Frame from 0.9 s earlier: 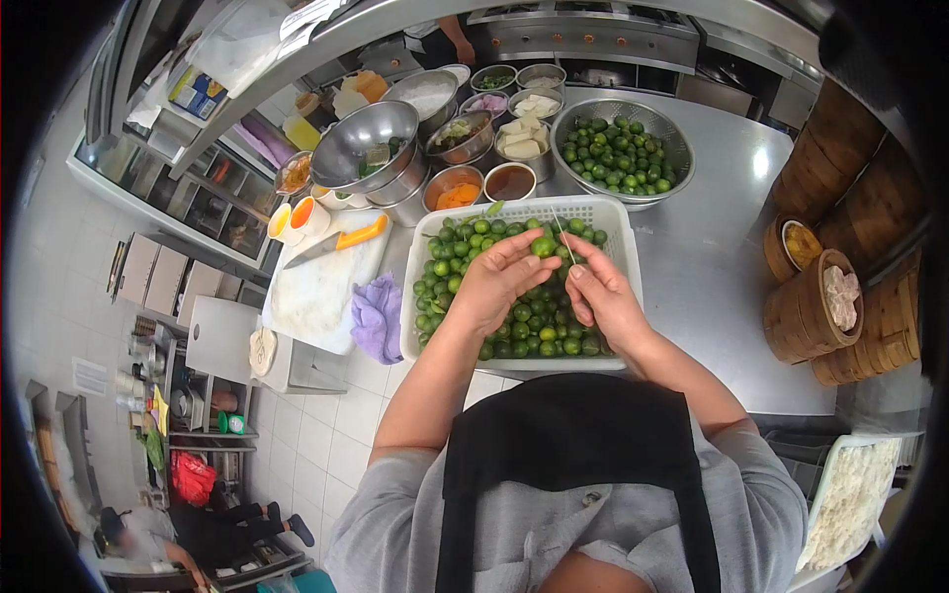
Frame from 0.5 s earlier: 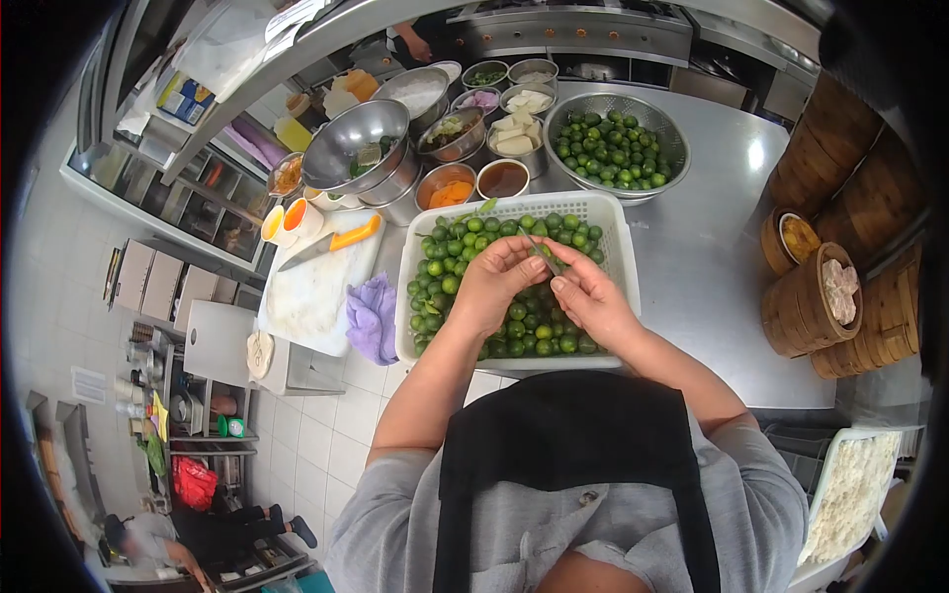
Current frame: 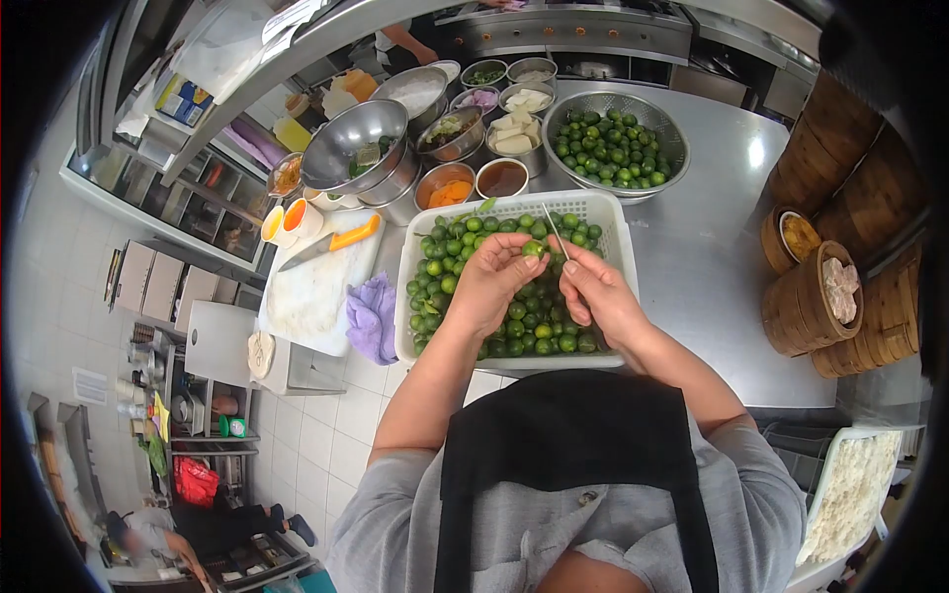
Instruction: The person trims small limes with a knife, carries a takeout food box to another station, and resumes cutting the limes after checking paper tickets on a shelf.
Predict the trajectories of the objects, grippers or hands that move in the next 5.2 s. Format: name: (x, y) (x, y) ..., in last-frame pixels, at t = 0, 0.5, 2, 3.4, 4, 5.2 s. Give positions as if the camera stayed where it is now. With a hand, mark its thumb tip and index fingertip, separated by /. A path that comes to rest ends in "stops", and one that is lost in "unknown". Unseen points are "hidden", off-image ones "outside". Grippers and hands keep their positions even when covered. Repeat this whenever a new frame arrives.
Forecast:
small knife with dark handle: (564, 249) (566, 287) (541, 273) (620, 295) (552, 269) (575, 288)
left hand: (532, 254)/(531, 237) (533, 256)/(512, 250) (523, 265)/(535, 247) (537, 236)/(537, 218) (537, 251)/(540, 236) (533, 244)/(524, 231)
right hand: (566, 265)/(552, 238) (561, 271)/(547, 243) (548, 285)/(540, 238) (614, 250)/(600, 233) (561, 288)/(556, 240) (570, 264)/(552, 245)

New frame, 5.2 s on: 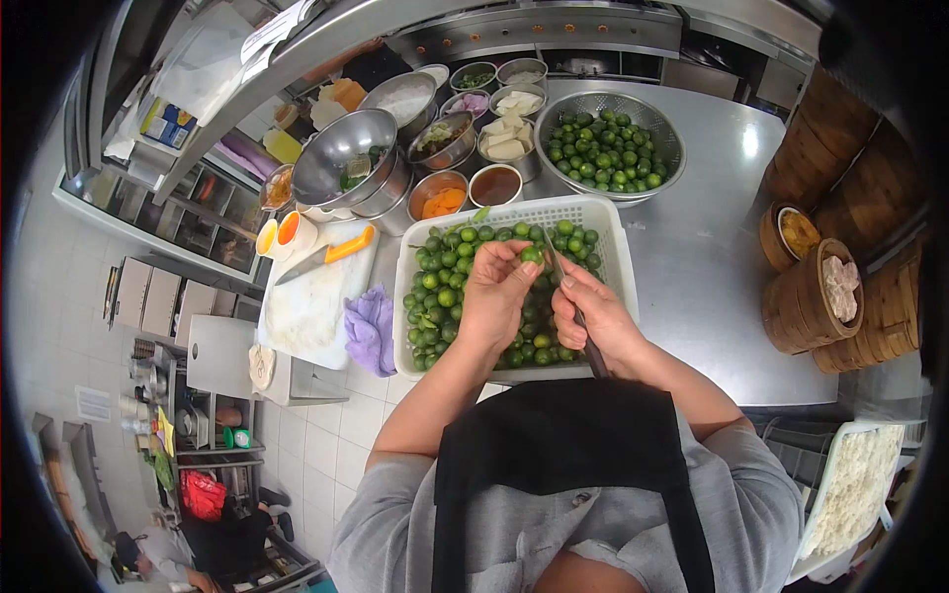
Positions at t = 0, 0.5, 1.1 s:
small knife with dark handle: (572, 301) (599, 313) (580, 269)
left hand: (528, 258)/(519, 245) (553, 186)/(553, 176) (567, 254)/(576, 234)
right hand: (566, 278)/(548, 256) (589, 273)/(579, 250) (584, 280)/(584, 235)

